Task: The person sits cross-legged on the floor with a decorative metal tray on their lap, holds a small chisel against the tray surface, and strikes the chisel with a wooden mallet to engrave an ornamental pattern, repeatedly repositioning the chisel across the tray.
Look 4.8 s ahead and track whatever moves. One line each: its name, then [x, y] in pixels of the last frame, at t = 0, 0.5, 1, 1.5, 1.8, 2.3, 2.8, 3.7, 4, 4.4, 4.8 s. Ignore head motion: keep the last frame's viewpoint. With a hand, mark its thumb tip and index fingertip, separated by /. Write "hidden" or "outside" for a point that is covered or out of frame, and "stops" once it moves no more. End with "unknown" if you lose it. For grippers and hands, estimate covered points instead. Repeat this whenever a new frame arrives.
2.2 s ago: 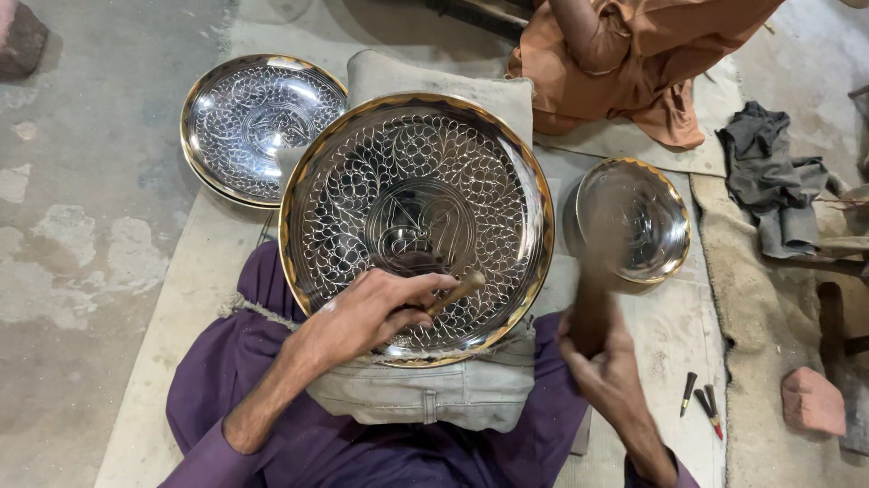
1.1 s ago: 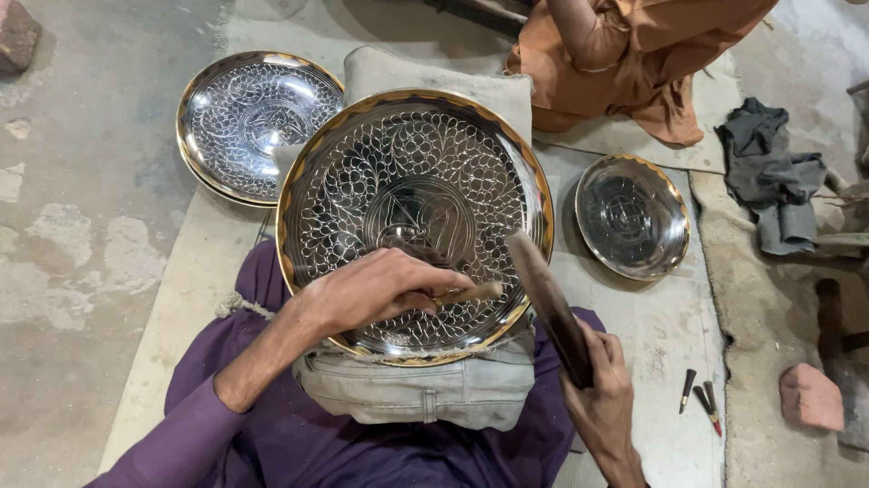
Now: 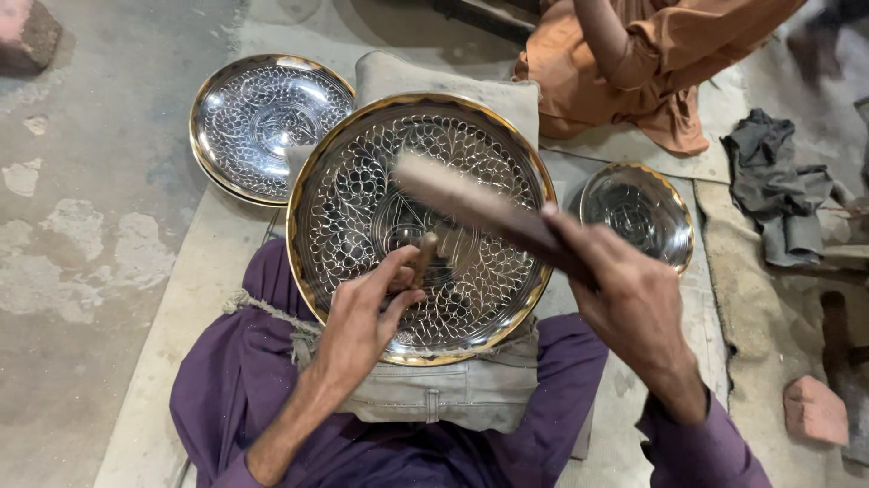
small chisel: [422, 260] [404, 258] [398, 262] [403, 260] [424, 260] [435, 259] [442, 268] [460, 277] [474, 297] [470, 284] [476, 292]
wooden mallet stick: [502, 220] [453, 215] [458, 198] [436, 173] [471, 199] [501, 235] [510, 238] [557, 280] [619, 323] [565, 304] [611, 310]
left hand: [418, 295]/[423, 251] [415, 292]/[401, 251] [415, 289]/[398, 254] [419, 289]/[404, 252] [425, 293]/[422, 249] [430, 296]/[435, 253] [427, 300]/[438, 259] [434, 302]/[467, 263] [438, 309]/[476, 283] [436, 300]/[473, 268] [440, 306]/[473, 275]
right hand: [563, 262]/[556, 210] [525, 237]/[489, 182] [539, 245]/[500, 173] [534, 238]/[487, 171] [546, 248]/[516, 197] [557, 270]/[549, 226] [562, 280]/[553, 237] [572, 332]/[585, 290] [551, 349]/[570, 328] [564, 353]/[581, 323] [554, 349]/[572, 323]

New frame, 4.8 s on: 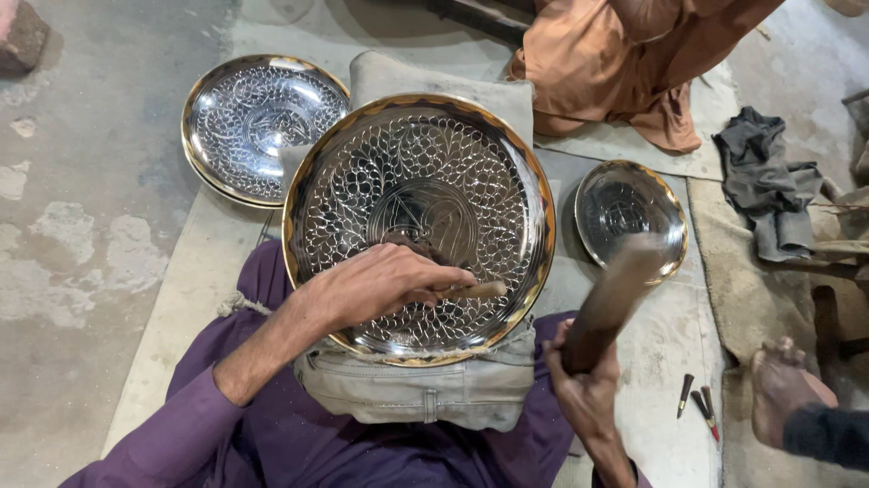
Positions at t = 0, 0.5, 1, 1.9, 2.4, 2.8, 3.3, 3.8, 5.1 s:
small chisel: [474, 291] [458, 271] [434, 258] [388, 260] [384, 263] [388, 271] [388, 258] [408, 252] [442, 264]
wooden mallet stick: [608, 308] [610, 235] [506, 222] [437, 200] [449, 212] [468, 223] [440, 206] [459, 192] [512, 241]
left hand: [438, 305]/[470, 274] [428, 295]/[452, 257] [424, 286]/[436, 245] [410, 286]/[388, 261] [410, 281]/[382, 262] [411, 283]/[386, 263] [414, 280]/[393, 261] [419, 283]/[408, 247] [430, 296]/[441, 257]
right hand: [551, 347]/[569, 321] [556, 310]/[574, 275] [580, 267]/[563, 207] [528, 230]/[478, 183] [533, 234]/[476, 173] [519, 227]/[464, 178] [517, 219]/[462, 172] [546, 238]/[503, 175] [574, 282]/[556, 230]

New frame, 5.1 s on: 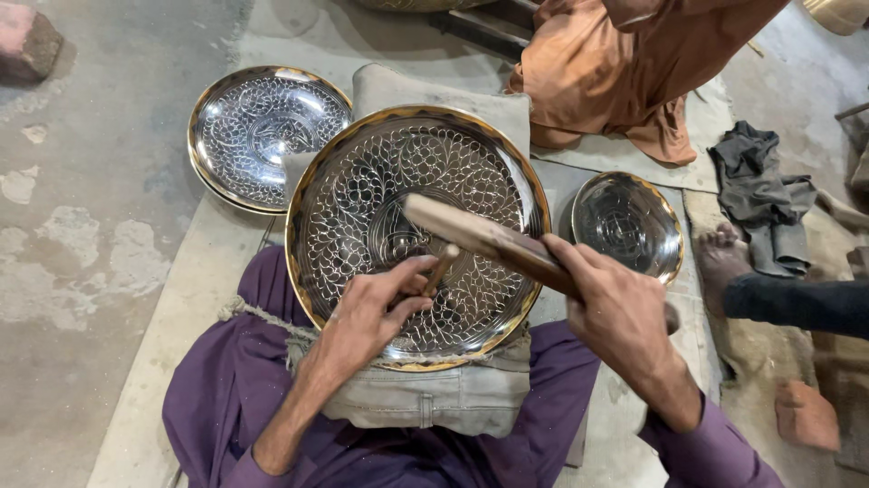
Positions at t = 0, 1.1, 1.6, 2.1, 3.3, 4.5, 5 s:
small chisel: [440, 271] [468, 290] [459, 273] [414, 252] [379, 268] [382, 259] [391, 256]
wooden mallet stick: [509, 249] [585, 309] [580, 272] [488, 184] [389, 200] [385, 188] [441, 199]
left hand: [427, 304]/[439, 265] [429, 305]/[468, 277] [426, 294]/[453, 258] [411, 285]/[407, 241] [406, 282]/[379, 265] [408, 281]/[387, 262] [411, 284]/[392, 257]
right hand: [570, 291]/[553, 240] [556, 345]/[574, 322] [557, 311]/[575, 274] [547, 246]/[538, 184] [505, 219]/[449, 161] [493, 208]/[450, 156] [526, 204]/[483, 167]

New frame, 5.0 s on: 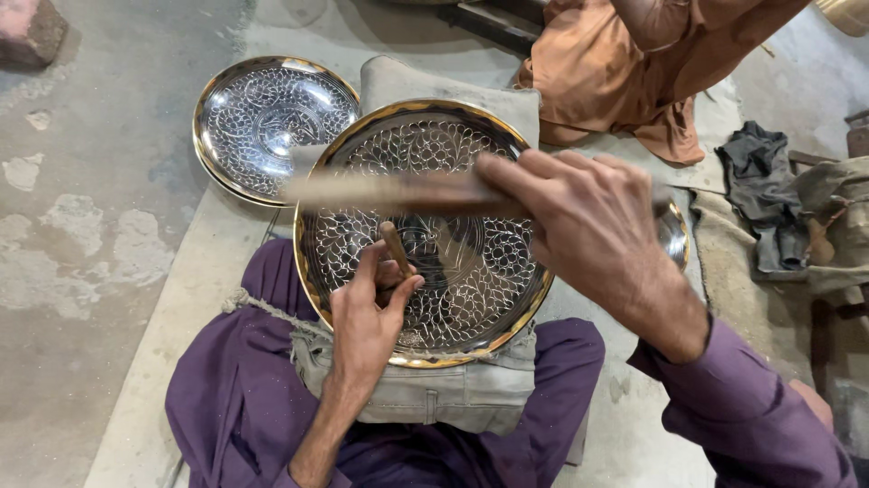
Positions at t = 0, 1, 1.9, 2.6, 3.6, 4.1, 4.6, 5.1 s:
small chisel: [396, 251] [411, 250] [415, 242] [415, 248] [435, 244] [416, 243] [413, 245] [464, 282]
wooden mallet stick: [448, 194] [500, 209] [495, 182] [501, 216] [524, 192] [494, 208] [508, 222] [570, 287]
left hand: [416, 279]/[397, 252] [414, 273]/[412, 239] [423, 278]/[414, 236] [425, 275]/[413, 233] [424, 277]/[432, 236] [422, 275]/[414, 230] [421, 271]/[412, 231] [433, 304]/[466, 268]
right hand: [534, 200]/[492, 162] [577, 234]/[545, 191] [564, 230]/[540, 161] [559, 233]/[519, 177] [580, 261]/[563, 195] [576, 238]/[526, 175] [579, 242]/[534, 182] [563, 338]/[580, 318]

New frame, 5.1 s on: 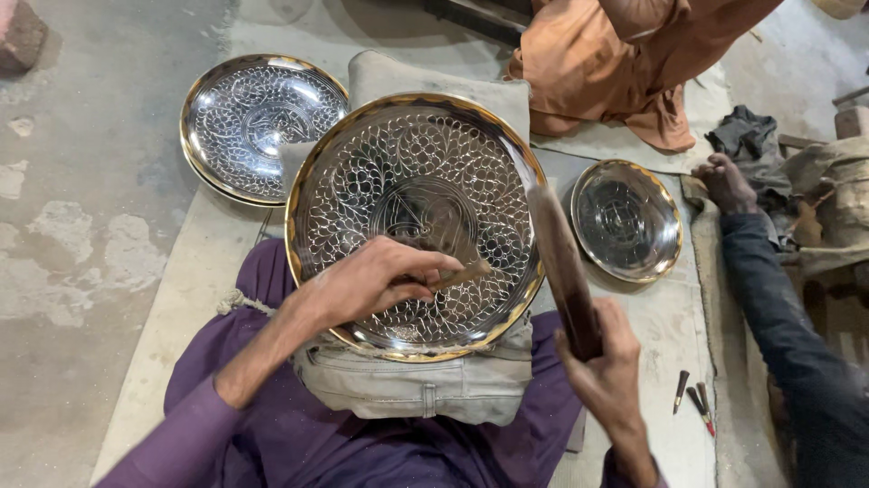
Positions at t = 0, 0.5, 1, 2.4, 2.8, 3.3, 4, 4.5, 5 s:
small chisel: [460, 277] [464, 295] [458, 269] [464, 284] [423, 259] [407, 261] [396, 260] [422, 264] [453, 296]
wooden mallet stick: [566, 278] [536, 322] [536, 304] [608, 324] [560, 315] [526, 211] [489, 190] [521, 234] [529, 329]
left hand: [430, 300]/[461, 263] [433, 306]/[472, 281] [433, 297]/[461, 252] [427, 302]/[462, 272] [416, 296]/[428, 253] [405, 297]/[403, 250] [408, 293]/[392, 250] [414, 296]/[424, 256] [408, 312]/[452, 283]
right hand: [560, 329]/[577, 308] [546, 364]/[563, 341] [559, 363]/[565, 325] [553, 364]/[574, 333] [558, 364]/[580, 324] [563, 285]/[552, 228] [553, 262]/[522, 202] [558, 297]/[539, 229] [550, 377]/[559, 321]

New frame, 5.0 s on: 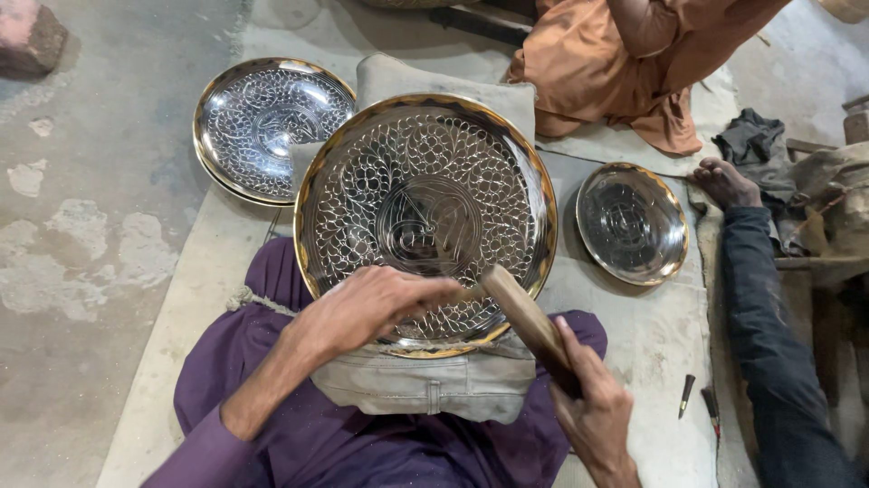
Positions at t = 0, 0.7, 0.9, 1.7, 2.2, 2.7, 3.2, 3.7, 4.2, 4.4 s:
small chisel: [458, 296] [424, 265] [422, 260] [443, 280] [444, 282] [424, 261] [404, 254] [434, 272] [449, 290] [446, 278]
wooden mallet stick: [534, 329] [520, 246] [525, 226] [558, 325] [524, 330] [513, 276] [498, 251] [529, 308] [529, 363] [545, 347]
left hand: [414, 310]/[457, 282] [413, 296]/[425, 252] [413, 295]/[418, 248] [411, 303]/[446, 268] [406, 303]/[436, 266] [405, 293]/[419, 257] [402, 286]/[403, 245] [414, 303]/[436, 257] [411, 302]/[453, 285] [417, 303]/[444, 263]
right hand: [554, 378]/[563, 322] [570, 296]/[552, 233] [569, 293]/[542, 225] [544, 398]/[569, 340] [538, 390]/[559, 324] [547, 337]/[557, 270] [554, 297]/[529, 227] [559, 368]/[567, 315] [526, 423]/[552, 380] [527, 422]/[560, 371]

